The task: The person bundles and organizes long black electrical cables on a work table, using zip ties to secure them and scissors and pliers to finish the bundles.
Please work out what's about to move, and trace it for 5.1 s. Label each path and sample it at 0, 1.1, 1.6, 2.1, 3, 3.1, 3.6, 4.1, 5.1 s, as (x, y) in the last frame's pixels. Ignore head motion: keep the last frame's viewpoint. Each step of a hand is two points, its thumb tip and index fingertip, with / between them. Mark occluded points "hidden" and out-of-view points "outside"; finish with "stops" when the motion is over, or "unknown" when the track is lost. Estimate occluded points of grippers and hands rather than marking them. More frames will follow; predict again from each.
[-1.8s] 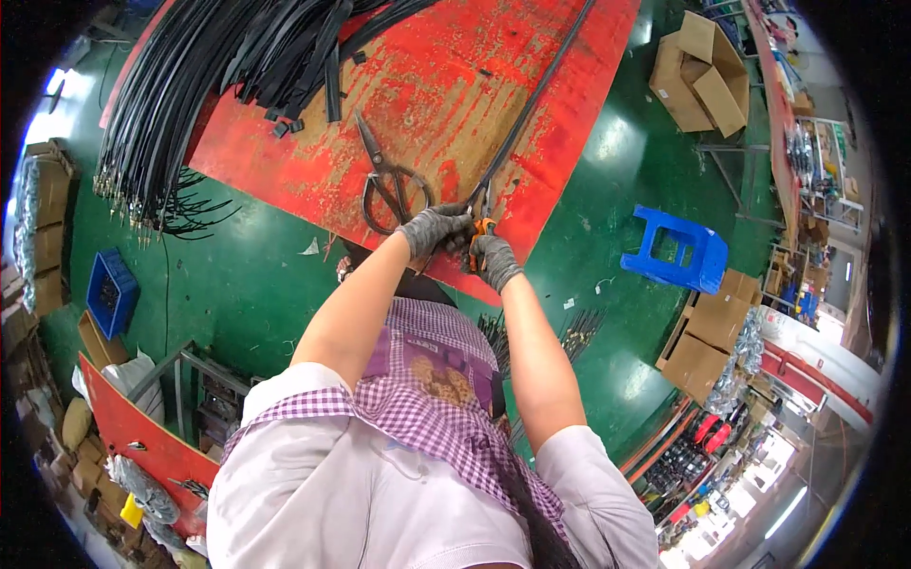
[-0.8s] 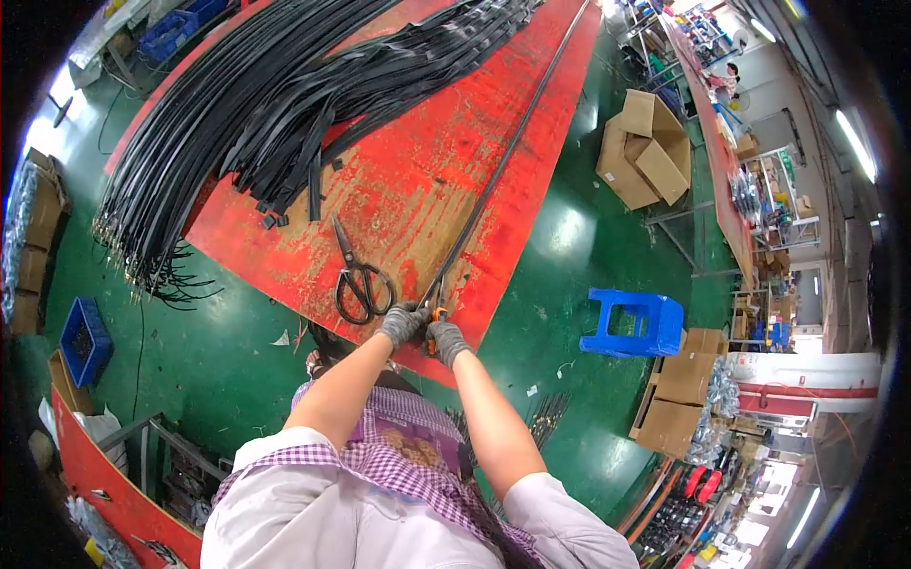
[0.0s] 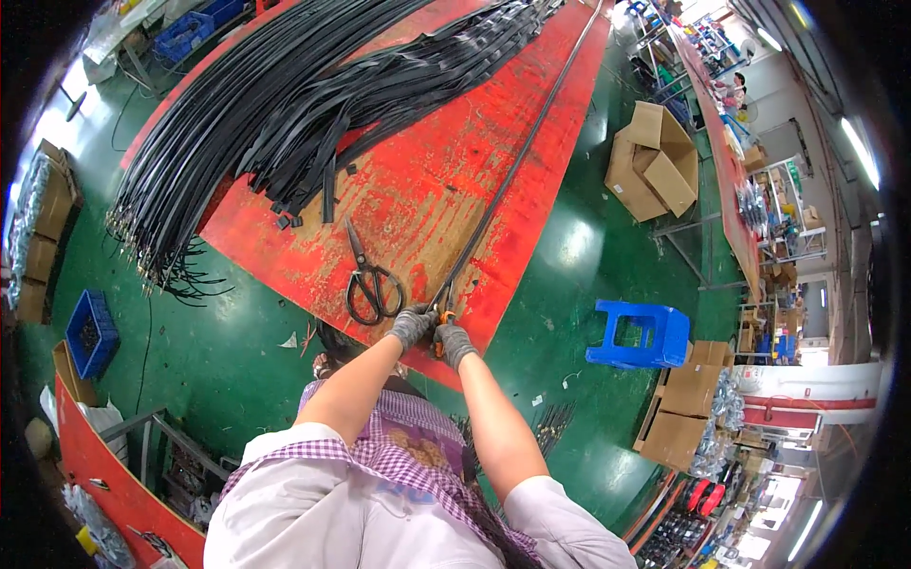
orange-handled pliers: (447, 316) (445, 315) (447, 314) (452, 316) (453, 317) (433, 302) (452, 329) (322, 256) (323, 263)
large black scissors: (367, 277) (367, 277) (367, 277) (367, 277) (367, 277) (367, 277) (367, 277) (367, 277) (432, 334)
long black sleeved cable assembly: (524, 149) (525, 132) (524, 133) (522, 142) (486, 197) (468, 167) (491, 139) (468, 169) (481, 196)
thin black pull cord: hidden hidden hidden hidden hidden hidden (420, 324) (417, 335) (411, 354)
left hand: (437, 311)/(438, 309) (423, 313)/(428, 318) (425, 319)/(431, 327) (421, 333)/(426, 334) (424, 340)/(427, 342) (440, 338)/(443, 341) (411, 345)/(414, 347) (408, 371)/(416, 361) (387, 384)/(388, 380)
right hand: (435, 334)/(437, 332) (432, 330)/(432, 330) (436, 330)/(436, 328) (438, 330)/(440, 332) (442, 328)/(441, 333) (454, 332)/(455, 335) (442, 334)/(441, 333) (315, 272)/(339, 267) (410, 350)/(414, 344)

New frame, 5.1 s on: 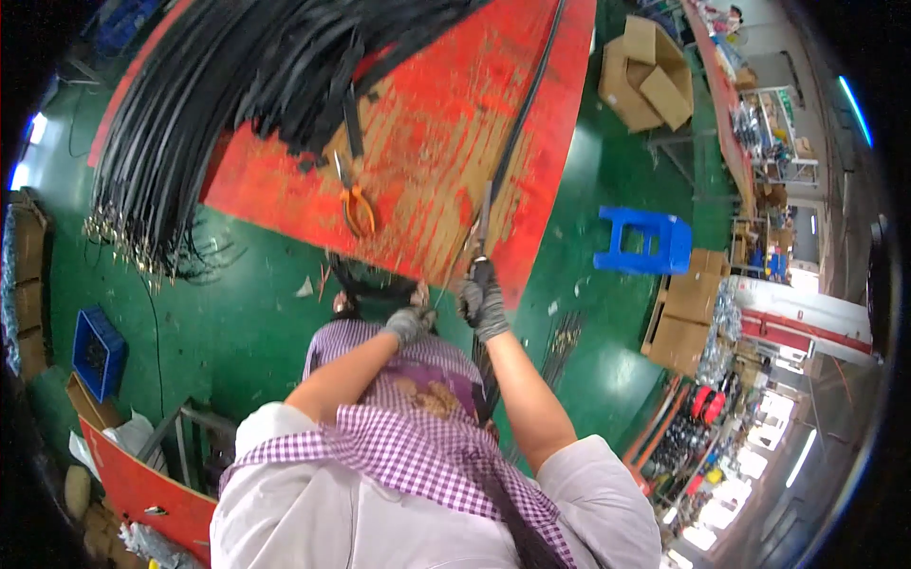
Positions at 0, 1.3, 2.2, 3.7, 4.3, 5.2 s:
large black scissors: (478, 256) (452, 287) (466, 369) (420, 201) stops
long black sleeved cable assembly: (524, 111) (495, 176) (498, 179) (573, 69) outside (200, 79)
thin black pull cord: (447, 277) (434, 338) (436, 324) hidden (532, 337) (442, 331)
left hand: (427, 313)/(425, 308) (432, 350)/(437, 348) (426, 348)/(428, 347) (493, 178)/(494, 184) outside (146, 215)/(146, 209)
right hand: (460, 276)/(461, 269) (453, 277)/(443, 293) (457, 376)/(464, 357) (467, 351)/(454, 359) (451, 329)/(456, 318) (382, 340)/(388, 334)

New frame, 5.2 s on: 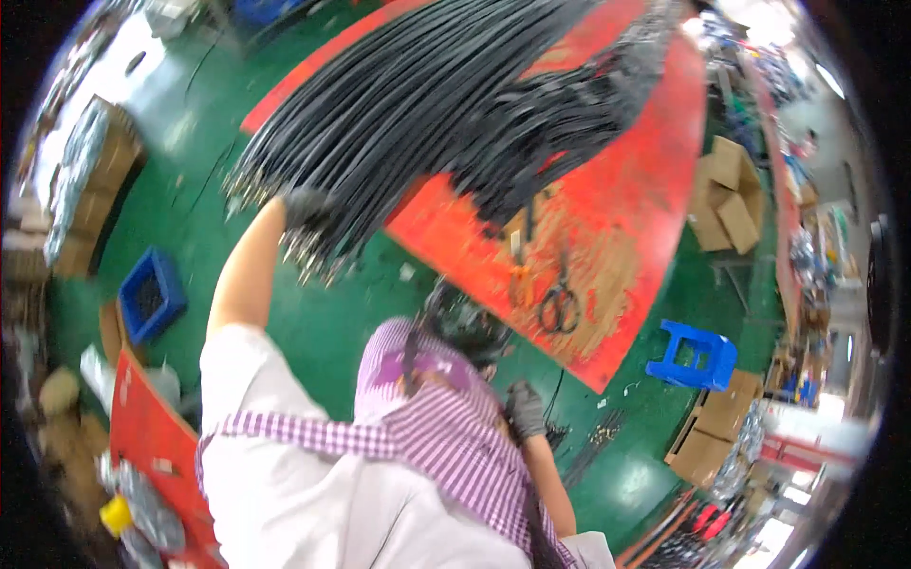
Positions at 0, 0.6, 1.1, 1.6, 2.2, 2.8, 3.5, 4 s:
long black sleeved cable assembly: (413, 121) (420, 146) hidden hidden hidden hidden hidden hidden
flat black sleeve strip: hidden hidden hidden hidden hidden (588, 151) (739, 106) (687, 119)
thin black pull cord: (555, 394) (535, 374) (561, 389) (517, 320) hidden hidden hidden hidden
left hand: (325, 215)/(326, 209) (346, 238)/(339, 234) (346, 241)/(343, 237) (408, 270)/(405, 264) (459, 243)/(458, 237) (460, 245)/(456, 242) (460, 238)/(455, 236) (460, 238)/(453, 234)
right hand: (506, 391)/(509, 388) (499, 383)/(498, 376) (490, 378)/(488, 372) (493, 378)/(496, 365) (553, 319)/(566, 314) (543, 175)/(553, 186) (759, 201)/(755, 191) (714, 211)/(710, 207)

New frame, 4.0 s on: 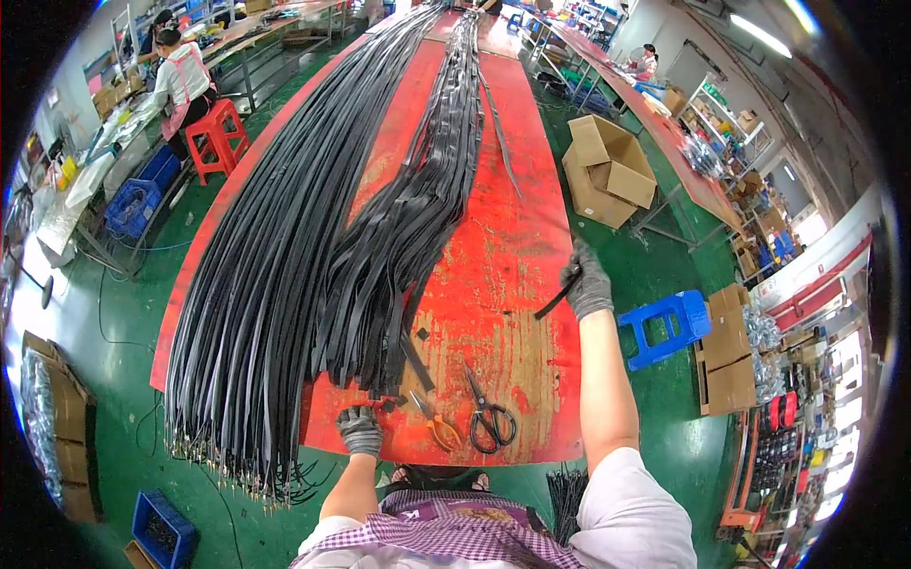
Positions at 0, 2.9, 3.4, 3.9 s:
flat black sleeve strip: (510, 171) (646, 246) (652, 234) (646, 252)
right hand: (587, 246)/(581, 243) (765, 63)/(760, 60) (764, 116)/(761, 118) (761, 145)/(758, 152)

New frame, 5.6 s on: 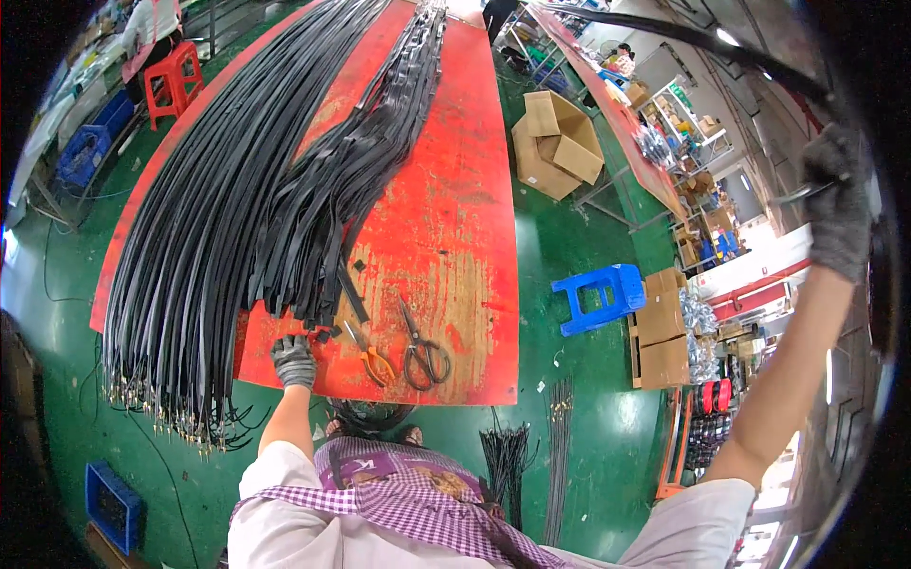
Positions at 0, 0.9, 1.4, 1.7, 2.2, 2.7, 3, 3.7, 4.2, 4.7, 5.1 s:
flat black sleeve strip: (683, 36) (475, 238) (484, 339) (641, 380) stops
black cable with metal ring lug: hidden hidden hidden hidden hidden hidden hidden (524, 477) (534, 487) (518, 472) (523, 452)
thin black pull cord: hidden hidden (320, 415) (370, 464) (484, 480) (528, 481) (542, 481) (544, 456) (513, 462) (518, 445) (522, 432)
left hand: (310, 346)/(306, 342) (312, 358)/(307, 353) (314, 376)/(318, 375) (350, 431)/(349, 433) (500, 468)/(497, 461) (554, 483)/(549, 479) (547, 480)/(541, 477) (555, 442)/(552, 444) (544, 432)/(543, 429) (554, 414)/(554, 412) (540, 410)/(541, 411)
right hand: (846, 159)/(828, 122) (475, 369)/(473, 382) (470, 375)/(468, 390) (446, 421)/(446, 423) outside (561, 516)/(556, 513) (533, 513)/(526, 516) (527, 468)/(527, 465) (559, 489)/(560, 490) (543, 457)/(543, 453) (523, 468)/(520, 462)

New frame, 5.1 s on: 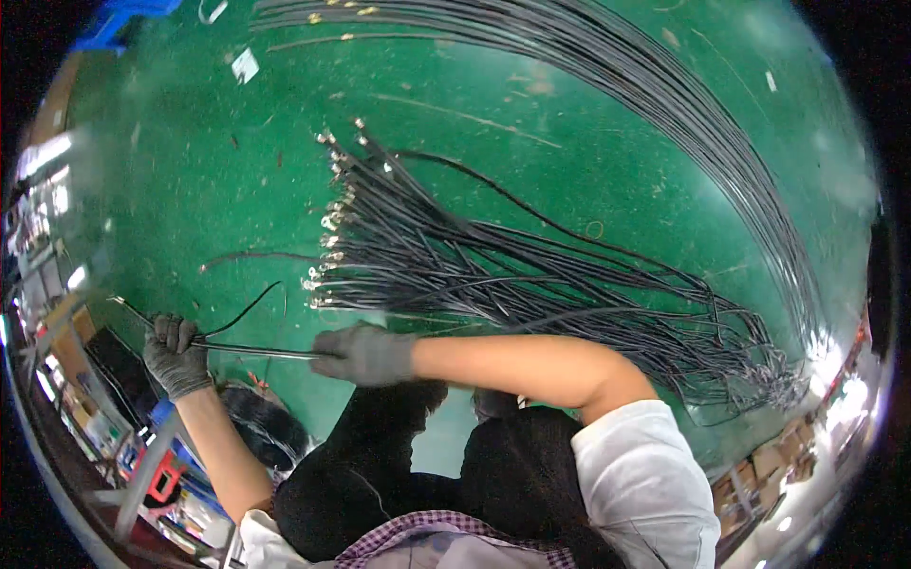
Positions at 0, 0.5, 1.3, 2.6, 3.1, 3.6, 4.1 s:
black cable with metal ring lug: (285, 354) (309, 272) (227, 252) hidden hidden hidden hidden
thin gray cable with brass fitting: (598, 92) (598, 92) (531, 71) hidden hidden hidden hidden
thin black pull cord: (249, 307) (252, 289) (245, 338) hidden hidden hidden hidden
left hand: (150, 321)/(152, 322) (149, 342)/(142, 332) (186, 420)/(187, 404) unknown
right hand: (333, 377)/(327, 354) (635, 289)/(638, 276) (411, 55)/(428, 42) unknown

